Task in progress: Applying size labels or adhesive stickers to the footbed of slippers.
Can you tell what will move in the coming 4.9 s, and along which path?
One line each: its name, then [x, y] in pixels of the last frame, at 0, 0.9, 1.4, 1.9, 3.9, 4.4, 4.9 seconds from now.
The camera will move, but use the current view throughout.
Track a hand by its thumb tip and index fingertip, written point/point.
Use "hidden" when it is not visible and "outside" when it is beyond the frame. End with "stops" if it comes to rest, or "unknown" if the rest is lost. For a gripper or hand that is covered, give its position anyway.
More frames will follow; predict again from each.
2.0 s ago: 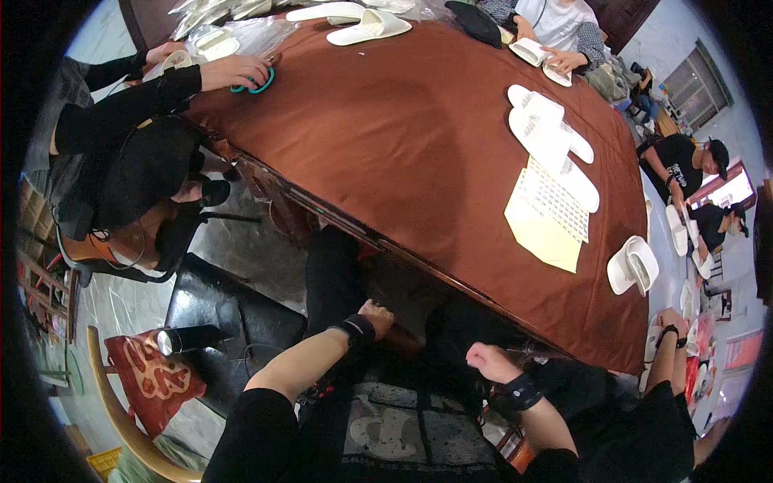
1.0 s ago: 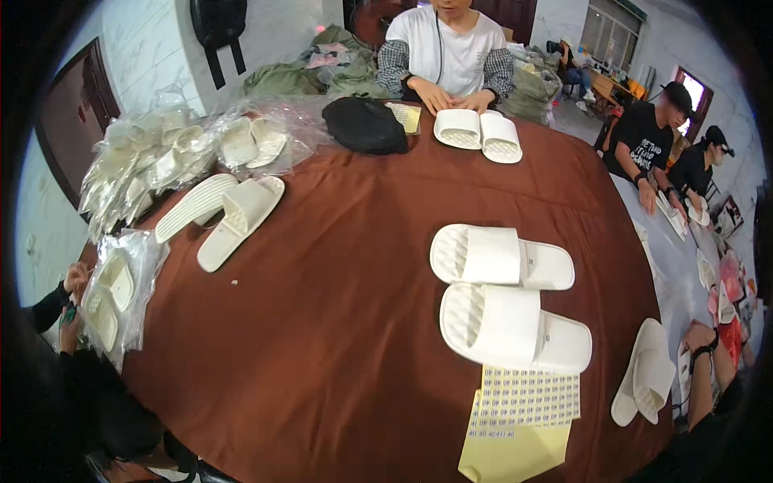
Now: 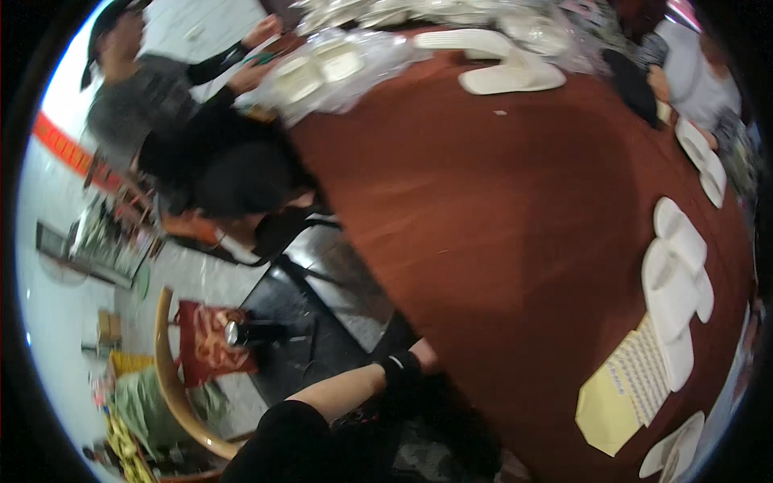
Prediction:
left hand: [453, 354]/[459, 344] [447, 339]/[451, 327] [443, 348]/[443, 339] [445, 350]/[444, 343] unknown
right hand: [511, 377]/[519, 368] [493, 414]/[490, 407] [505, 428]/[500, 422] [498, 432]/[494, 426] [717, 395]/[719, 380] [684, 365]/[684, 356] [643, 382]/[659, 368]

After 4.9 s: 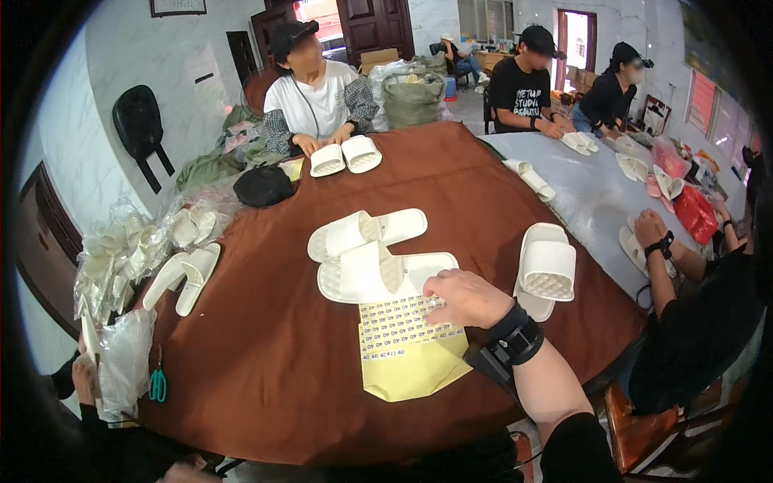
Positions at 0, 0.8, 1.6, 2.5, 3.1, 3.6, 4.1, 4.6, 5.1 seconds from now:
white slide slipper: hidden [234, 348] [234, 348] [226, 365] [217, 406] [254, 407] [277, 402] [266, 393] [266, 393]
white slide slipper: hidden [283, 310] [283, 310] [283, 310] [279, 333] [334, 358] [324, 369] stops
small size 38 sticker: hidden hidden hidden hidden hidden [348, 406] [333, 403] stops
right hand: [431, 317]/[432, 295] [421, 330]/[422, 310] [421, 330]/[422, 311] [359, 334]/[355, 318] [300, 310]/[303, 311] [296, 311]/[307, 303] [313, 363]/[307, 351] [343, 396]/[334, 390] [344, 399]/[331, 392]

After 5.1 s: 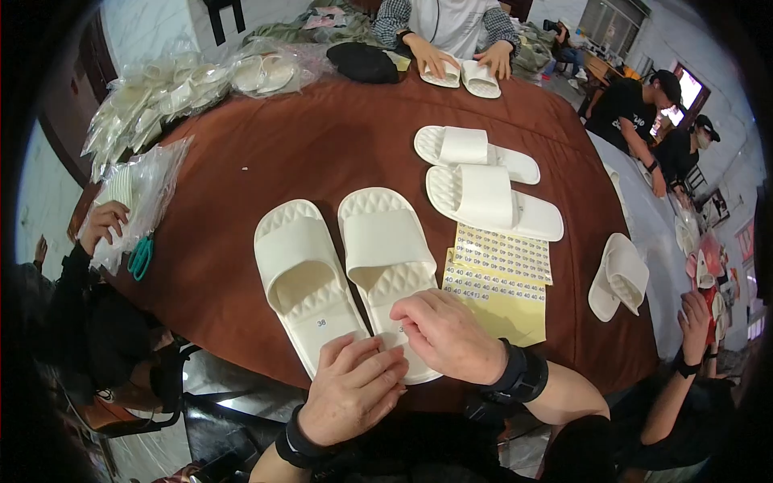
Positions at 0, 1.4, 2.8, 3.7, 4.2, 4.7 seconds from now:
small size 38 sticker: [402, 328] [435, 328] hidden [427, 327] [424, 332] [420, 336]
left hand: [394, 390]/[402, 369] [395, 388]/[403, 367] [393, 387]/[403, 369] [406, 376]/[416, 354] [412, 374]/[427, 350] [411, 375]/[426, 354]
right hand: [411, 326]/[402, 314] [441, 320]/[435, 309] [428, 316]/[427, 304] [431, 319]/[429, 307] [426, 312]/[426, 300] [429, 312]/[429, 300]

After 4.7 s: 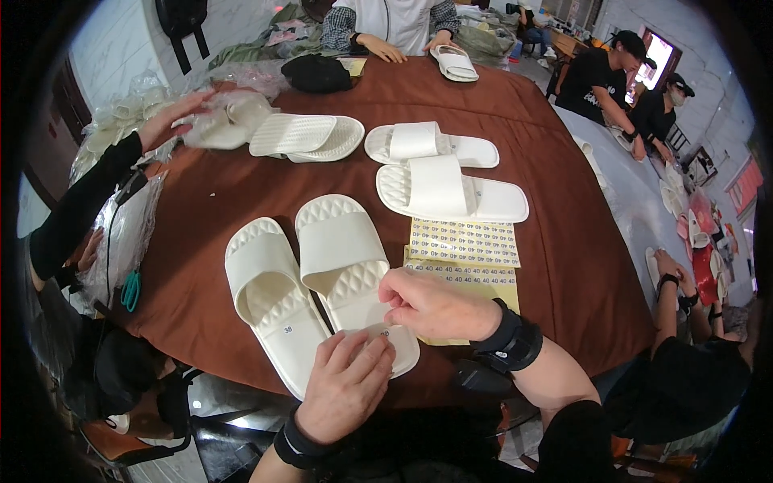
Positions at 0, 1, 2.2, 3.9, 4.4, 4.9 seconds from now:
left hand: [382, 373]/[392, 351] [358, 379]/[376, 364] [424, 376]/[432, 348] stops
right hand: [392, 310]/[390, 298] [447, 256]/[436, 250] [457, 292]/[449, 281] stops

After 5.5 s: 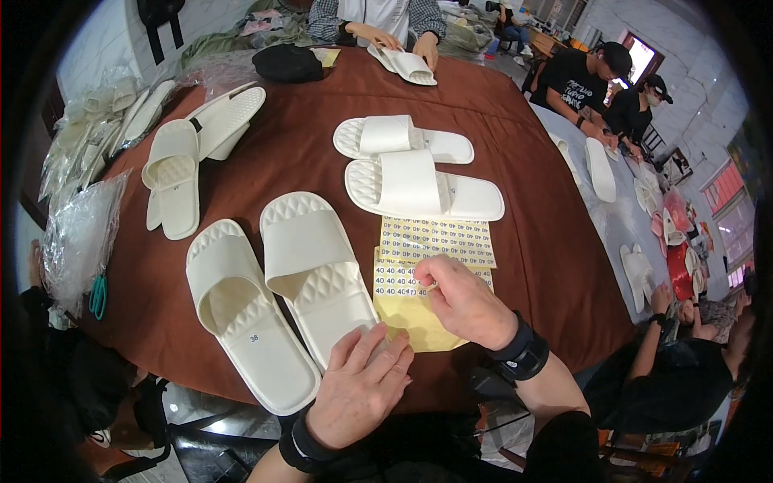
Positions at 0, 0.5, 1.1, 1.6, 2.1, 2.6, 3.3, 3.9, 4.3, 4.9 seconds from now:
white slide slipper: [248, 314] [248, 314] [248, 314] [248, 314] [248, 314] [248, 314] [248, 314] [238, 304] [248, 299] [246, 235]
white slide slipper: [318, 283] [318, 283] [318, 283] [318, 283] [318, 283] [318, 283] [318, 283] [320, 287] [320, 298] [370, 231]
small size 40 sticker: [423, 292] [421, 292] [406, 317] [383, 315] [362, 313] [361, 312] [365, 308] [348, 307] [354, 348] hidden
left hand: [399, 383]/[406, 353] [399, 383]/[407, 352] [400, 382]/[409, 362] [401, 387]/[411, 369] [400, 389]/[411, 371] [399, 387]/[408, 371] [398, 405]/[411, 390] [208, 310]/[192, 271] [218, 293]/[217, 243] [219, 252]/[177, 200]
right hand: [437, 289]/[426, 276] [425, 283]/[423, 274] [414, 307]/[410, 294] [367, 301]/[355, 293] [364, 301]/[360, 290] [357, 292]/[359, 281] [359, 292]/[366, 281] [302, 266]/[292, 213] [310, 270]/[311, 226] [425, 212]/[425, 228]

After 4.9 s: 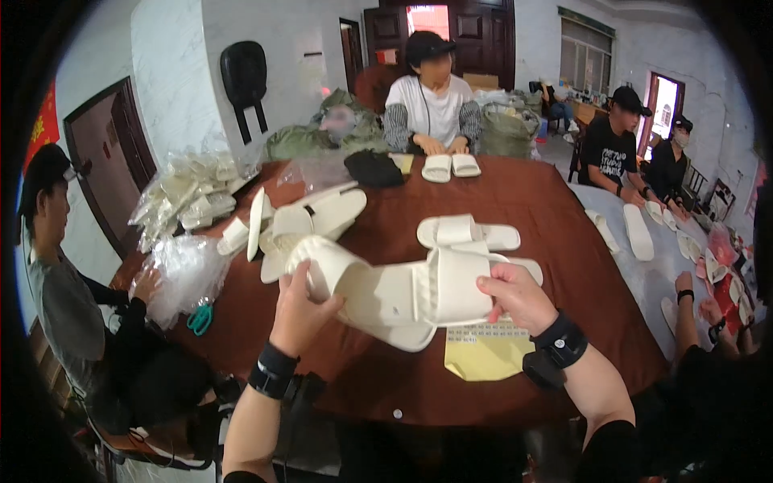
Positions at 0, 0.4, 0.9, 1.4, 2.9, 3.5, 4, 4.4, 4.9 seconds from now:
white slide slipper: [356, 293] [374, 271] [391, 261] [474, 224] [575, 245] stops
white slide slipper: [444, 290] [449, 297] [460, 297] [528, 274] [586, 272] stops
left hand: [337, 301]/[307, 262] [364, 289]/[328, 250] [402, 290]/[364, 250] [396, 365]/[389, 346] [396, 421]/[397, 410] [394, 419]/[395, 413] [394, 417]/[395, 411] [378, 409]/[382, 397] [284, 270]/[272, 274]
right hand: [478, 279]/[479, 291] [495, 297]/[486, 300] [499, 302]/[486, 297] [564, 282]/[556, 282] [588, 302]/[583, 292] [573, 315]/[562, 306] [547, 321]/[534, 308] [499, 306]/[483, 293] [436, 315]/[426, 310]

